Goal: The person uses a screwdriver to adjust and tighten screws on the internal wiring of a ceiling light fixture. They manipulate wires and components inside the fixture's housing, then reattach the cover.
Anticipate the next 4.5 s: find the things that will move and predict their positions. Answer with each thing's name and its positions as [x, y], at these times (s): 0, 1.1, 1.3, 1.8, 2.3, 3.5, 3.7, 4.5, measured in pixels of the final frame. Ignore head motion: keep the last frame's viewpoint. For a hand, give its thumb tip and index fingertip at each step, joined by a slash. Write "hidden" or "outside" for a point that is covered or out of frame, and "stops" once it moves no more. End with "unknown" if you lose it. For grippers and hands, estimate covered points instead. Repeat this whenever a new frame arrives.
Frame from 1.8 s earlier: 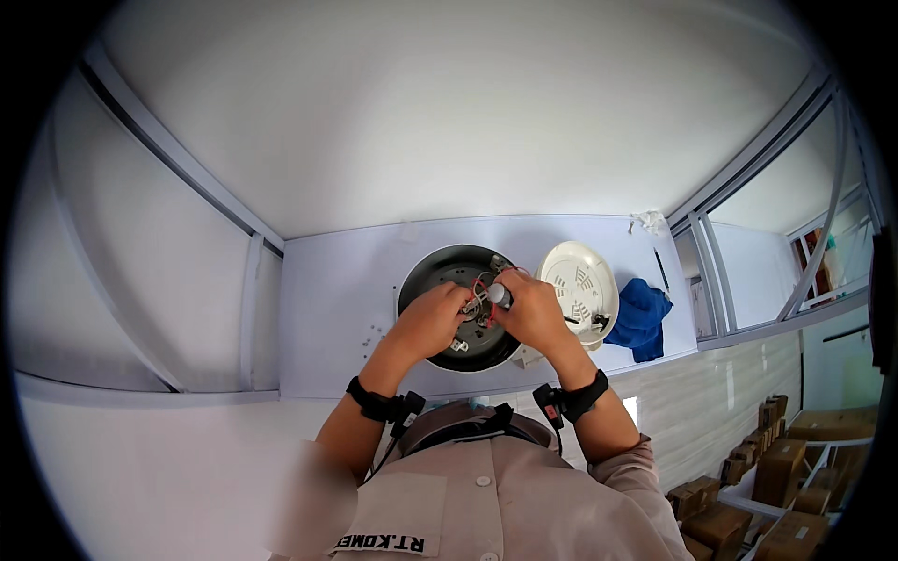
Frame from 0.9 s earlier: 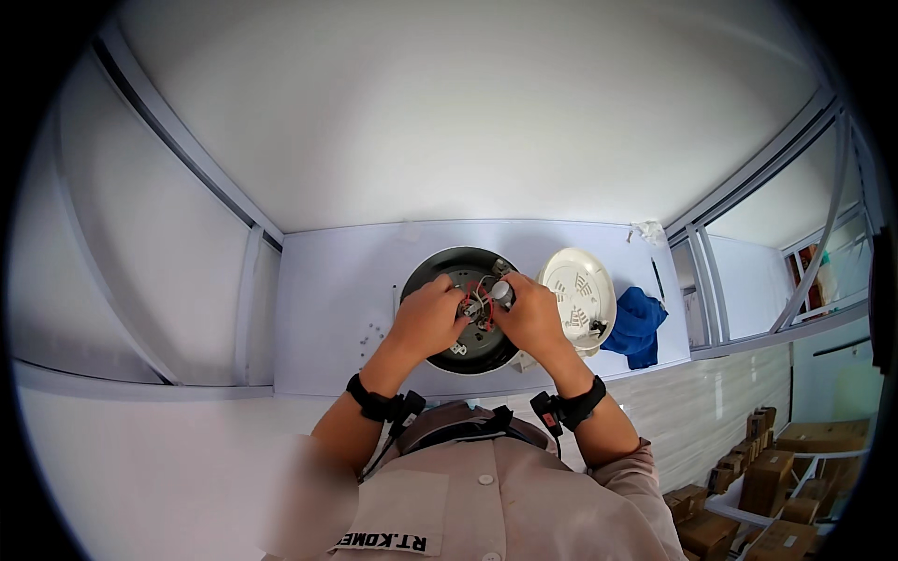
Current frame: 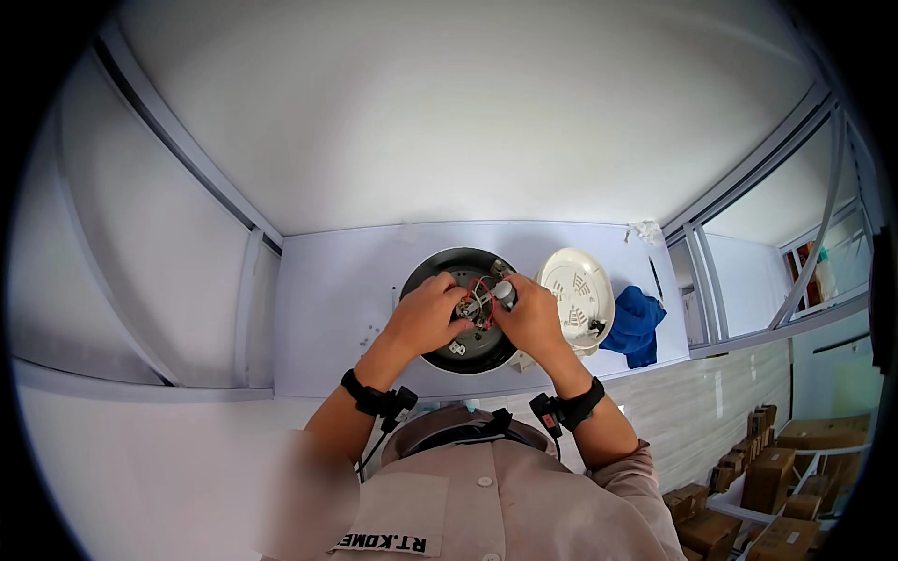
screwdriver with gray-capped handle: [505, 293] [502, 295] [500, 296] [501, 292] [495, 294] [499, 292] [502, 292] [506, 334]
right hand: [495, 303]/[503, 284] [494, 304]/[499, 288] [492, 304]/[499, 288] [492, 300]/[497, 284] [492, 304]/[493, 287] [494, 302]/[497, 285] [497, 302]/[501, 285] [493, 339]/[503, 325]

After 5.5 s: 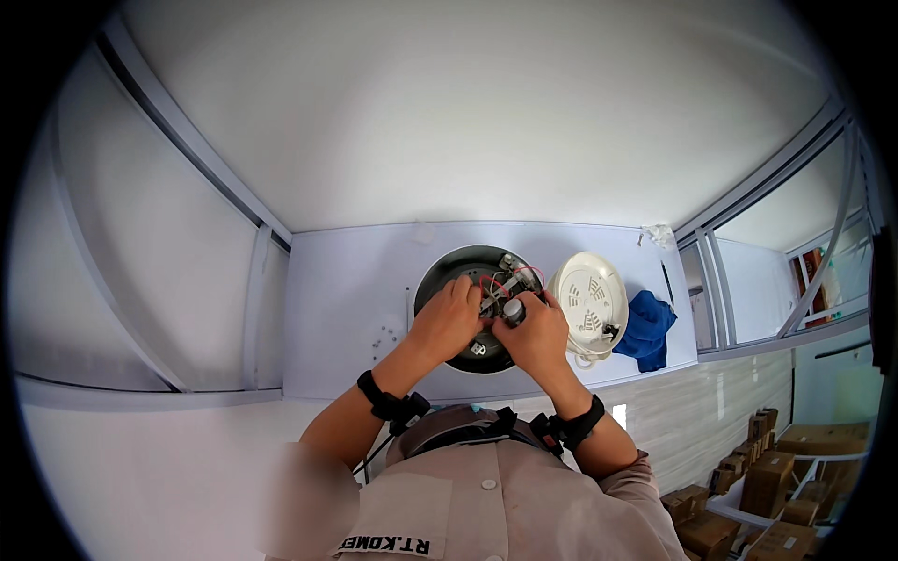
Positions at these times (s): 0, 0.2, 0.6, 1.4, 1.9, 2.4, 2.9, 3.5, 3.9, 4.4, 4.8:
left hand: [482, 324]/[473, 298] [477, 330]/[474, 299] [478, 326]/[476, 299] [439, 312]/[454, 303] [419, 312]/[417, 285] [438, 312]/[435, 295] [485, 317]/[474, 304] [482, 315]/[476, 306] [479, 312]/[472, 304] [477, 313]/[473, 305] [476, 307]/[472, 297]

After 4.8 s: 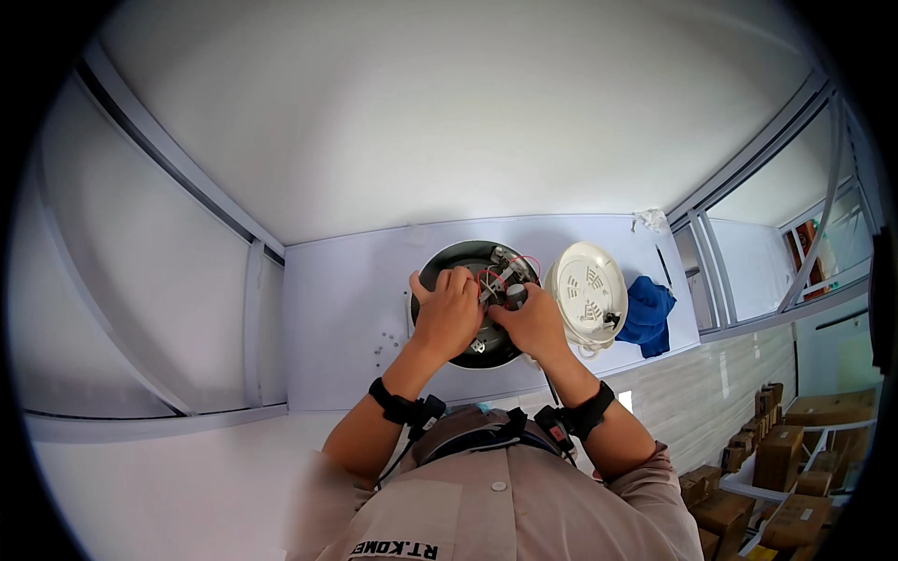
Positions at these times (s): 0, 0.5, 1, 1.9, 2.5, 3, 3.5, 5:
round appliance housing with dark interior and wiring: [476, 303] [476, 304] [475, 303] [474, 302] [469, 312] [448, 331] [447, 335] [476, 333]
screwdriver with gray-capped handle: [516, 295] [518, 295] [519, 293] [528, 301] [552, 297] [531, 331] [532, 330] [547, 309]
left hand: [475, 306]/[471, 297] [476, 309]/[471, 298] [475, 306]/[470, 296] [476, 300]/[469, 293] [467, 311]/[462, 302] [430, 339]/[425, 332] [428, 347]/[423, 340] [480, 336]/[472, 330]
right hand: [492, 309]/[513, 299] [493, 311]/[512, 301] [491, 310]/[511, 304] [502, 308]/[508, 300] [536, 310]/[525, 275] [514, 342]/[499, 303] [514, 339]/[504, 300] [534, 321]/[521, 287]

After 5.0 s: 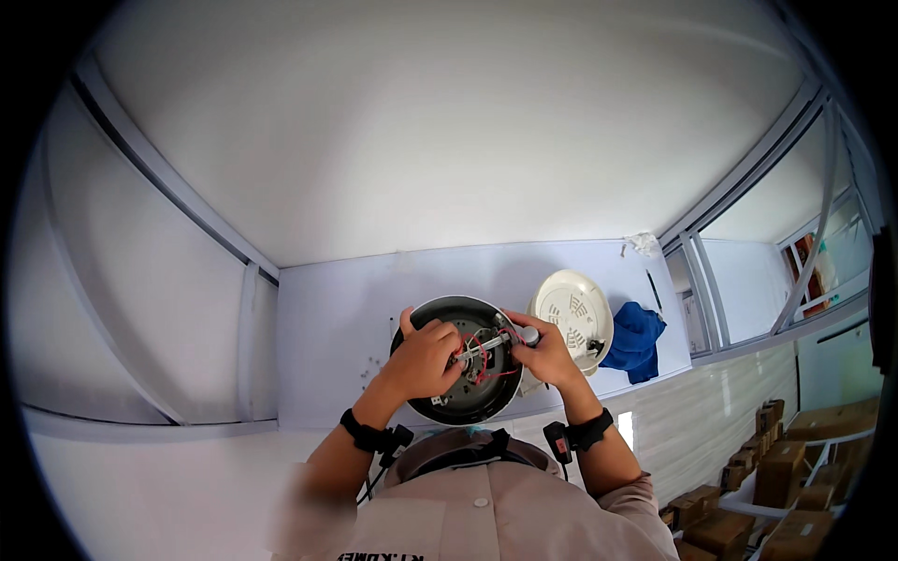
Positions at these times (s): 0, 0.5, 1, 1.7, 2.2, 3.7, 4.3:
screwdriver with gray-capped handle: [529, 337] [530, 336] [538, 340] [538, 341] [534, 340] [520, 359] [487, 360]
right hand: [515, 349]/[504, 315] [516, 346]/[509, 315] [517, 348]/[516, 329] [519, 347]/[518, 335] [518, 348]/[517, 330] [502, 360]/[507, 321] [488, 361]/[480, 342]

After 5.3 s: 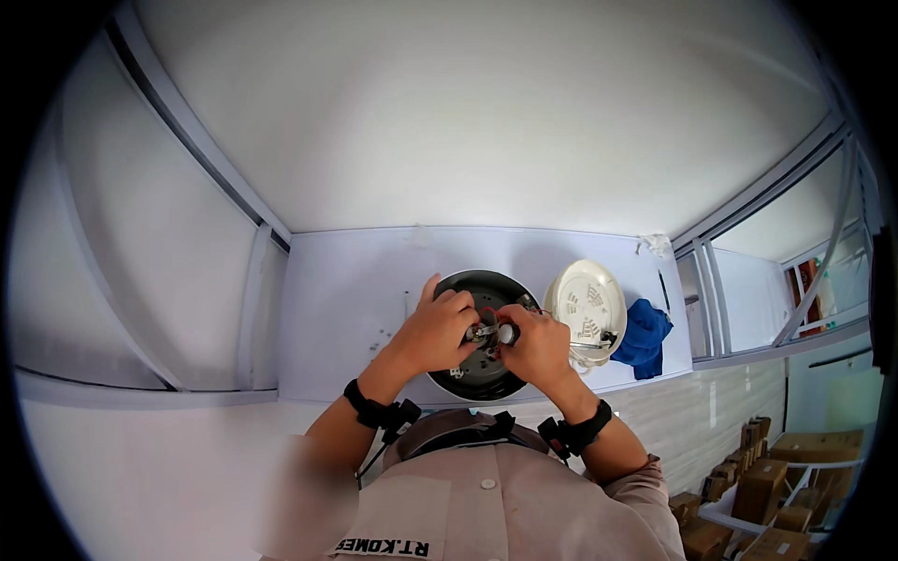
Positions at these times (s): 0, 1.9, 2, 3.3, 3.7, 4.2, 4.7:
left hand: [470, 348]/[471, 328] [471, 340]/[469, 316] [471, 340]/[469, 316] [478, 343]/[482, 311] [479, 344]/[481, 312] [472, 346]/[469, 317] [473, 337]/[470, 318]

